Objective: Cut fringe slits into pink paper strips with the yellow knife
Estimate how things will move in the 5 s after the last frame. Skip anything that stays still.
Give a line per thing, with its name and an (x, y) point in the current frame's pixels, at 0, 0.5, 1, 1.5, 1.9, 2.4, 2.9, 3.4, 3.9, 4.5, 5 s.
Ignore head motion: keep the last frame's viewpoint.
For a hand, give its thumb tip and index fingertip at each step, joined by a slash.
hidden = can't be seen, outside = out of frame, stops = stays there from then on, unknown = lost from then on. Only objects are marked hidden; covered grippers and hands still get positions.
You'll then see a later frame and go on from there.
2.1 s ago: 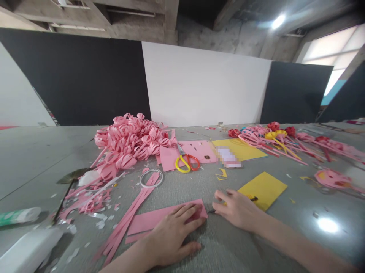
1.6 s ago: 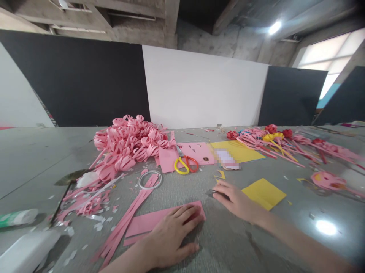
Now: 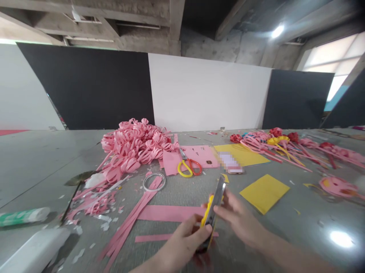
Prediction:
yellow and black utility knife: (212, 212) (208, 215) (228, 201) (228, 200) (228, 200) (228, 200) (228, 200) (228, 200) (228, 200) (235, 194) (241, 195)
wide pink paper strip: (173, 214) (173, 214) (173, 214) (195, 203) (205, 202) (203, 198) (203, 198) (203, 198) (203, 198) (206, 211) (195, 211)
narrow pink paper strip: (173, 237) (173, 237) (176, 237) (170, 241) (148, 224) (144, 222) (140, 224) hidden hidden hidden hidden
left hand: (211, 227)/(212, 229) (216, 246)/(212, 238) (193, 263)/(201, 246) (186, 257)/(186, 236) (180, 223)/(171, 207) (179, 216)/(169, 201) (181, 216)/(169, 198) (178, 211)/(166, 197) (183, 214)/(179, 193) (202, 235)/(206, 216) (184, 217)/(190, 217)
right hand: (216, 204)/(212, 194) (216, 205)/(211, 190) (227, 191)/(220, 187) (221, 230)/(211, 220) (225, 236)/(218, 224) (169, 184)/(167, 186) (159, 184)/(158, 187) (160, 184)/(159, 187) (191, 172)/(188, 168) (237, 196)/(223, 190) (202, 223)/(199, 218)

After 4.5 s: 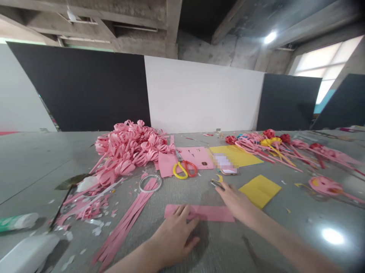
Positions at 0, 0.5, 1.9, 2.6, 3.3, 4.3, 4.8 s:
wide pink paper strip: (200, 213) (189, 213) stops
left hand: (196, 237)/(200, 218) (179, 219)/(184, 220) (181, 218)/(179, 222) (180, 218)/(180, 220) (180, 223)/(187, 221) (198, 255)/(195, 218) (200, 264)/(197, 219)
right hand: (231, 197)/(218, 191) (196, 225)/(193, 220) (195, 215)/(199, 220) (198, 215)/(203, 219) (197, 216)/(206, 218) (202, 215)/(209, 216) (201, 214)/(208, 217)

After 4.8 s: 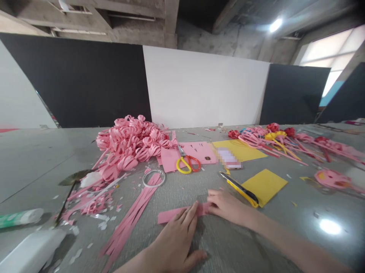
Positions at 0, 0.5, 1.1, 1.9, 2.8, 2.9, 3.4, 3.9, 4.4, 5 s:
right hand: (206, 208)/(213, 211) (202, 208)/(206, 211) (203, 207)/(206, 208) (205, 210)/(209, 212) (205, 213)/(212, 209) (207, 213)/(213, 208) (222, 211)/(222, 205) (232, 205)/(226, 204) (207, 213)/(203, 215) (205, 212)/(208, 213)

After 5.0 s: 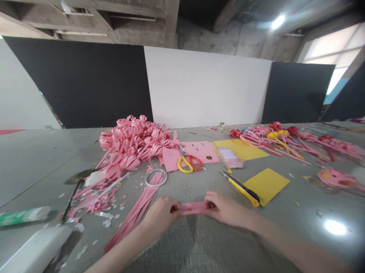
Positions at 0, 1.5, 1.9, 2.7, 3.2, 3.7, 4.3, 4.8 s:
left hand: (178, 211)/(177, 215) (161, 214)/(152, 218) (182, 210)/(184, 214) (188, 213)/(187, 215) (176, 219)/(178, 218) (155, 220)/(157, 216) (185, 214)/(191, 218) (188, 214)/(193, 219)
right hand: (207, 211)/(209, 212) (201, 210)/(206, 205) (198, 210)/(202, 206) (199, 209)/(201, 207) (197, 210)/(201, 207) (197, 212)/(201, 207) (203, 207)/(203, 204) (201, 209)/(203, 204)

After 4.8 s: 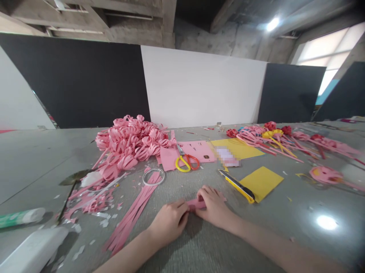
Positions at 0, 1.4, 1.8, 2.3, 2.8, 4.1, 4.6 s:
wide pink paper strip: (193, 205) (194, 204) (194, 204) (197, 207) (198, 212) (192, 215) (190, 214)
left hand: (186, 212)/(191, 217) (186, 212)/(192, 215) (186, 212)/(192, 215) (186, 211)/(192, 212) (187, 214)/(198, 211) (184, 212)/(194, 208) (182, 216)/(189, 216)
right hand: (199, 207)/(200, 202) (226, 201)/(220, 196) (232, 199)/(222, 195) (226, 192)/(218, 192) (212, 201)/(203, 210) (199, 227)/(195, 223) (194, 236)/(190, 224)

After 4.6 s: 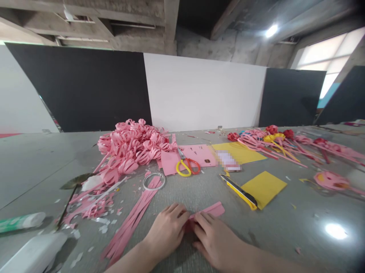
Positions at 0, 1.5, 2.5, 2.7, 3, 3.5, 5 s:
yellow and black utility knife: (240, 193) (240, 193) (240, 193) (240, 193) (240, 193) (240, 193) (212, 178)
wide pink paper strip: (191, 220) (187, 215) (186, 213) stops
left hand: (182, 222)/(189, 223) (181, 217)/(185, 218) (175, 227)/(183, 215) (175, 227)/(185, 216) (170, 223)/(178, 213) (166, 222)/(171, 215) (192, 237)/(201, 230)
right hand: (194, 244)/(190, 231) (208, 212)/(201, 211) (199, 225)/(191, 216) (199, 224)/(192, 216) (200, 222)/(195, 213) (210, 203)/(209, 196) (219, 184)/(211, 178)

